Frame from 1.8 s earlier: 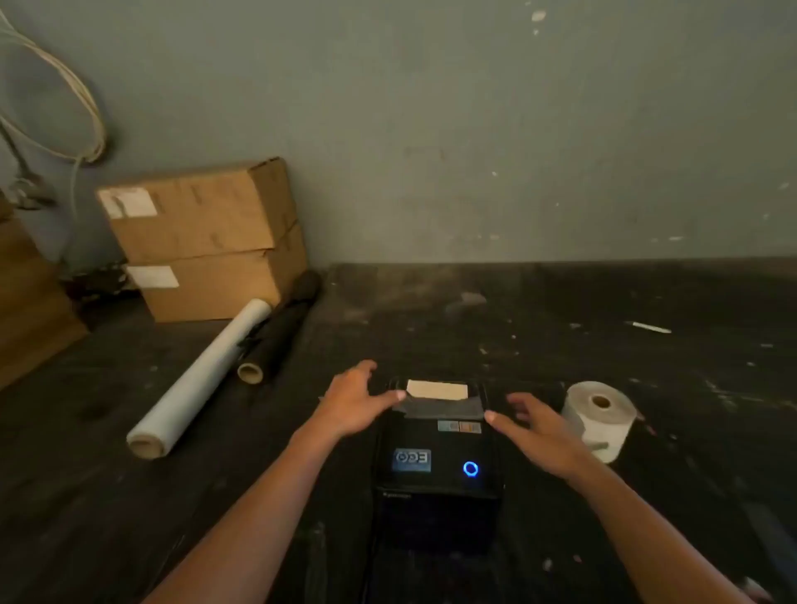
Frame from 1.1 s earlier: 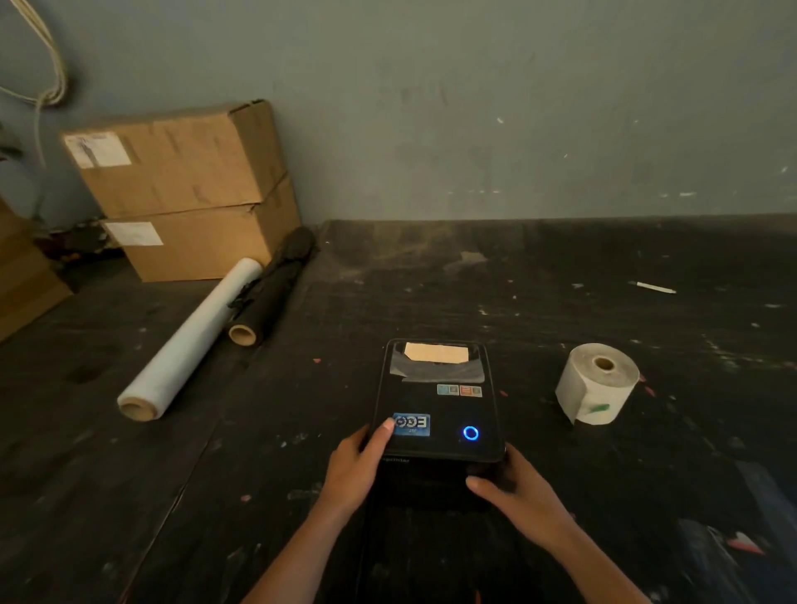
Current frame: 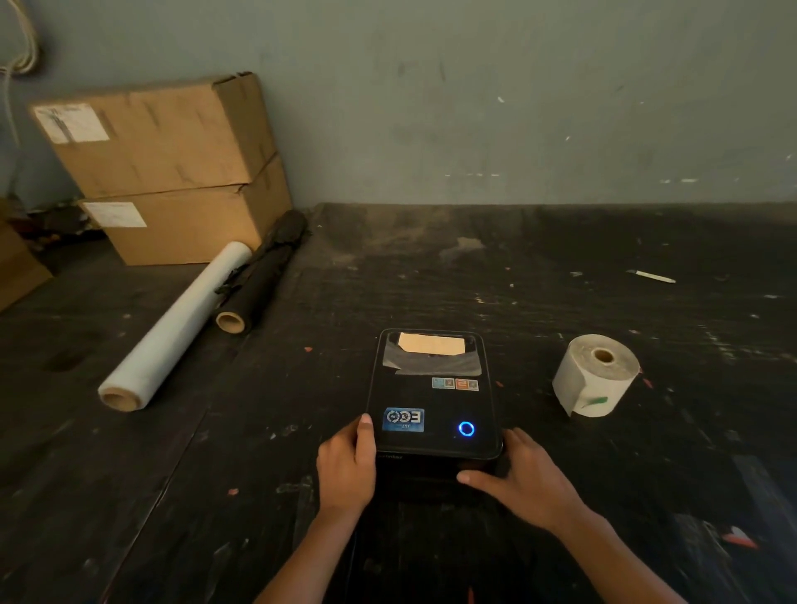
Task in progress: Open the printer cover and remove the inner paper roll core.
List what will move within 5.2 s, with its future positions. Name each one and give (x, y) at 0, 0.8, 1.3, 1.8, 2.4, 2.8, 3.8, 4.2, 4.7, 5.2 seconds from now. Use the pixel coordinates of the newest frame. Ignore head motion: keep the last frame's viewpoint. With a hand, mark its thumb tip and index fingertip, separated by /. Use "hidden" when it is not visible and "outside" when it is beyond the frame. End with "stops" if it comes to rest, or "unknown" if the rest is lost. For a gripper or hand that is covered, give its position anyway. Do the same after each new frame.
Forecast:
black label printer cover: (432, 394) (433, 395) (432, 395) (433, 359) (434, 290) (433, 280) (432, 287) stops
brown cardboard roll core: hidden hidden hidden hidden (428, 381) (428, 381) (429, 381) (434, 349) (542, 405) (601, 474)
black roll holder spindle: hidden hidden hidden hidden hidden hidden (436, 381) (441, 347) (557, 405) (620, 474)
black roll holder end disc: hidden hidden hidden hidden hidden hidden (397, 379) (398, 346) (495, 401) (556, 480)
left hand: (364, 417)/(377, 451) (380, 407)/(385, 425) (385, 396)/(377, 423) (389, 327)/(371, 364) (397, 264)/(403, 290) (395, 243)/(397, 279) (396, 372)/(403, 369) (397, 344)/(407, 342) (496, 396)/(495, 382) (560, 470)/(557, 462)
right hand: (457, 474)/(481, 426) (458, 474)/(458, 425) (458, 474)/(465, 429) (466, 393)/(472, 393) (474, 263)/(484, 271) (479, 246)/(480, 263) (457, 389)/(458, 365) (457, 354)/(465, 323) (584, 400)/(571, 397) (644, 466)/(630, 458)

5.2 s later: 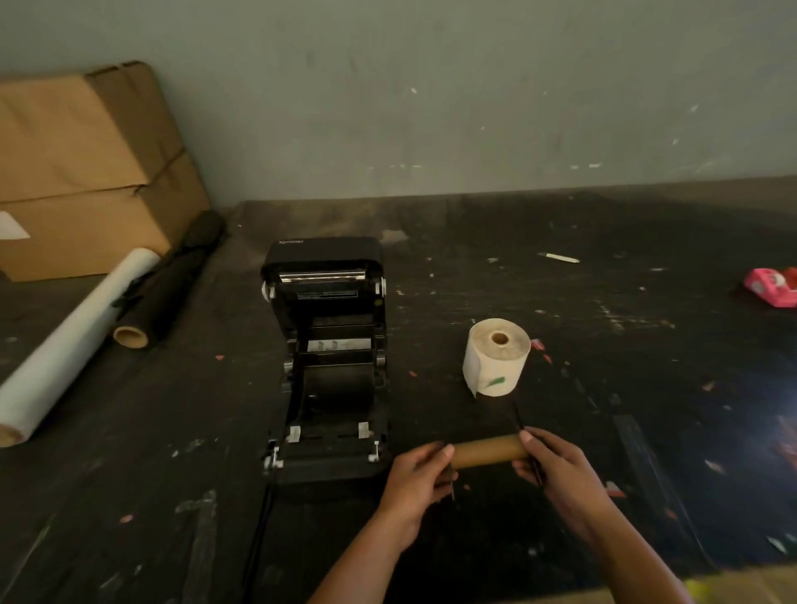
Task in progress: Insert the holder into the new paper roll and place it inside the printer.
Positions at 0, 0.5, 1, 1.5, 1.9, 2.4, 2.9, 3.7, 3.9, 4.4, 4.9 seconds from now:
brown cardboard roll core: (487, 451) (495, 438) (498, 433) (503, 434) (507, 445) (505, 438) (472, 428) (500, 452) stops
black roll holder spindle: (501, 448) (503, 438) (505, 433) (511, 433) (519, 443) (520, 434) (559, 424) (538, 465) stops
black roll holder end disc: (450, 461) (434, 443) (431, 446) hidden hidden hidden hidden hidden hidden hidden hidden
left hand: (452, 452)/(452, 443) (441, 433)/(441, 433) (436, 441)/(429, 427) (481, 438)/(473, 431) (485, 451)/(477, 443) (479, 444)/(467, 429) (454, 432)/(447, 420) (498, 460)/(482, 433) (472, 412)/(467, 393) (477, 372)/(478, 367) (489, 356)/(472, 359)
right hand: (522, 438)/(513, 432) (526, 424)/(516, 422) (531, 420)/(521, 418) (533, 423)/(518, 421) (542, 434)/(532, 426) (545, 422)/(537, 419) (597, 414)/(592, 414) (576, 430)/(575, 425) (560, 405)/(566, 390) (497, 379)/(492, 332) (504, 361)/(505, 335)

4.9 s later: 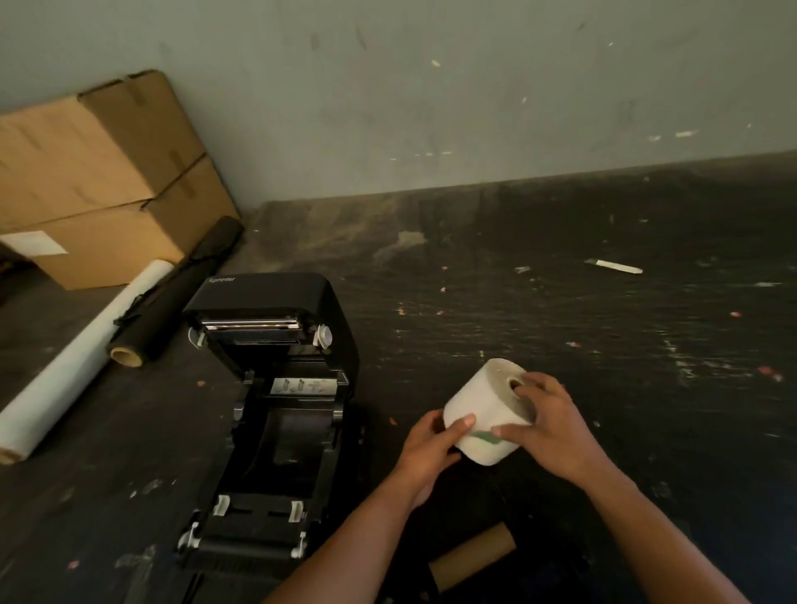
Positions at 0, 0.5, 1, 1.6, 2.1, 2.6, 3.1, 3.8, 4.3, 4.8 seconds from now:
black roll holder spindle: (536, 580) (536, 580) (536, 580) (536, 580) (536, 580) (536, 580) (536, 580) (550, 576) (613, 476) (566, 461)
white paper roll: (489, 411) (503, 434) (499, 431) (504, 432) (497, 438) (466, 463) (425, 486) (447, 518) (454, 503) (450, 493)
green tape strip: (486, 437) (507, 433) (510, 429) (584, 481) (587, 495) stops
left hand: (476, 419)/(462, 414) (500, 409)/(468, 415) (500, 403)/(468, 405) (501, 409)/(465, 404) (497, 419)/(458, 406) (470, 465)/(434, 413) (416, 470)/(407, 441) (434, 514)/(425, 488) (432, 500)/(429, 477) (426, 492)/(423, 467)
right hand: (493, 430)/(506, 389) (514, 437)/(514, 427) (510, 418)/(500, 409) (586, 478)/(583, 466) (550, 419)/(547, 424) (491, 476)/(482, 451) (466, 497)/(465, 467) (573, 552)/(597, 542) (652, 470)/(684, 449) (605, 446)/(630, 422)

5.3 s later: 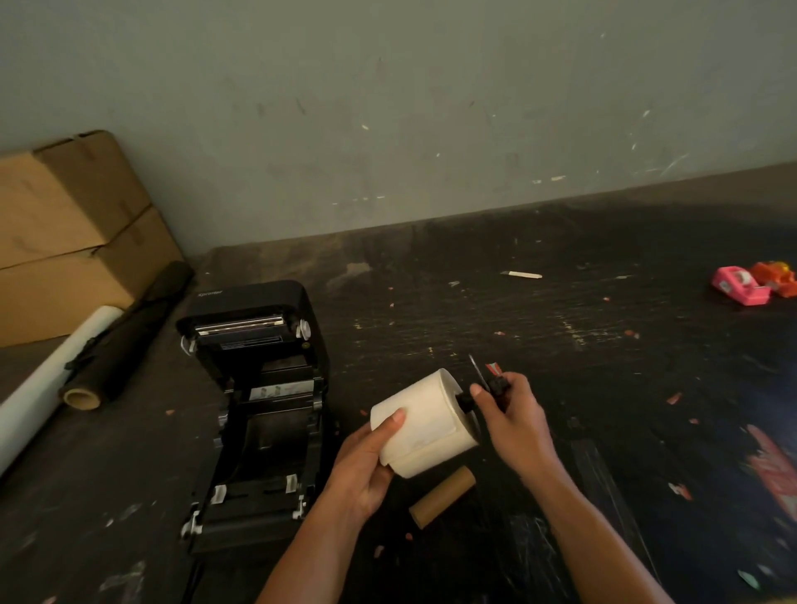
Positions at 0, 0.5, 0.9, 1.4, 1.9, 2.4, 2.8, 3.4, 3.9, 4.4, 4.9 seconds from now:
black roll holder spindle: (466, 400) (453, 388) (442, 367) (418, 361) (430, 368) (460, 388) (456, 411) (461, 423) (446, 406) (402, 402) (353, 412)
black roll holder end disc: hidden hidden hidden hidden hidden hidden (375, 510) (372, 504) (364, 422) (325, 413) (287, 423)
white paper roll: (422, 422) (427, 391) (415, 368) (395, 368) (412, 371) (459, 387) (456, 412) (458, 423) (443, 406) (395, 402) (342, 415)
left hand: (408, 420)/(405, 412) (424, 393)/(405, 368) (420, 381)/(396, 344) (396, 380)/(385, 356) (420, 386)/(395, 349) (369, 416)/(359, 406) (384, 508)/(368, 481) (379, 512)/(367, 492) (357, 414)/(367, 398) (318, 425)/(326, 394) (289, 429)/(297, 411)
right hand: (473, 387)/(485, 375) (483, 372)/(473, 367) (466, 363)/(466, 340) (428, 338)/(430, 333) (422, 367)/(447, 338) (474, 378)/(490, 364) (470, 403)/(483, 387) (473, 415)/(488, 399) (458, 401)/(474, 383) (403, 399)/(436, 375) (346, 417)/(383, 386)

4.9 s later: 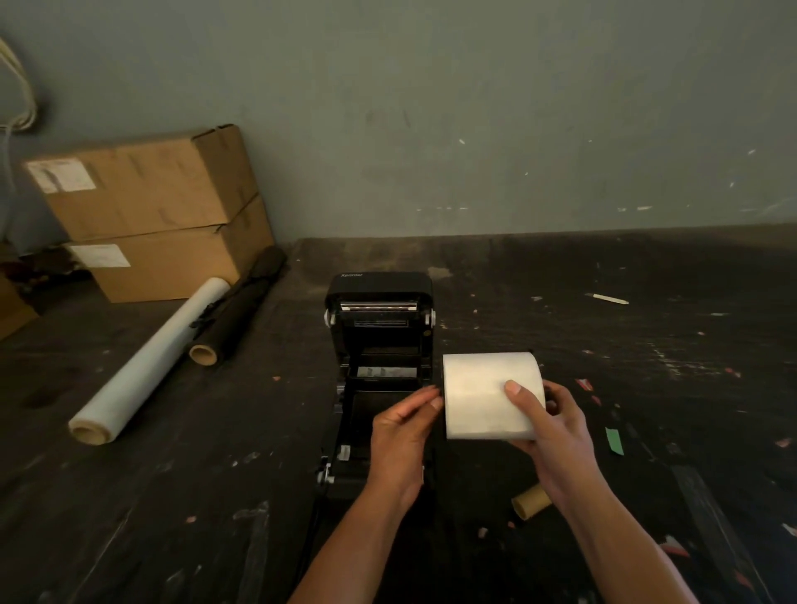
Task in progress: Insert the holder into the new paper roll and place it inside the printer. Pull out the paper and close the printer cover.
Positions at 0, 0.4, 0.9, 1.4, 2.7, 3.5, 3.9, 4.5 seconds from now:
black roll holder spindle: (496, 396) (426, 386) (380, 353) (383, 372) (382, 400) hidden hidden hidden
black roll holder end disc: (441, 396) (372, 401) (327, 379) (340, 377) (346, 403) stops
white paper roll: (493, 396) (417, 389) (369, 357) (379, 373) (380, 408) stops
left hand: (440, 402)/(442, 388) (384, 375)/(395, 378) (333, 354)/(343, 353) (352, 367)/(355, 355) (358, 403)/(357, 381) (357, 416)/(351, 391) (357, 425)/(352, 413) (358, 429)/(349, 419)
right hand: (512, 395)/(531, 376) (419, 382)/(457, 356) (407, 332)/(399, 325) (419, 362)/(414, 351) (420, 406)/(415, 386) (404, 429)/(407, 432) stops

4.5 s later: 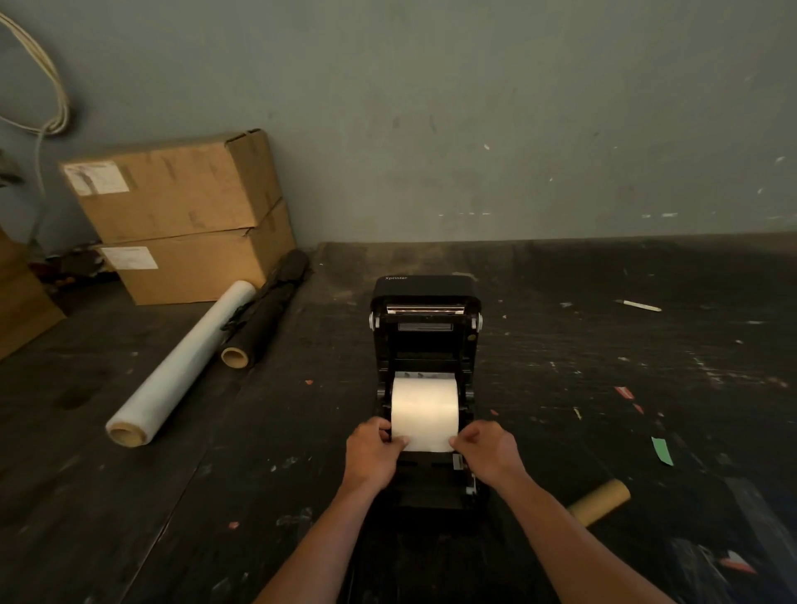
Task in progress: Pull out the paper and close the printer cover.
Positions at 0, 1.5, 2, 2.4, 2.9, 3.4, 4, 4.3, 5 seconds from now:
left hand: (406, 434)/(395, 423) (395, 438)/(398, 442) (397, 439)/(395, 451) (400, 438)/(393, 453) (399, 442)/(395, 454) (401, 441)/(398, 452) (396, 447)/(385, 451) (398, 446)/(388, 450) (405, 468)/(404, 460)
right hand: (451, 436)/(455, 434) (454, 443)/(453, 446) (453, 443)/(453, 450) (450, 445)/(455, 453) (453, 440)/(455, 447) (451, 444)/(457, 444) (437, 457)/(434, 449) (440, 463)/(434, 455) (439, 467)/(433, 463)

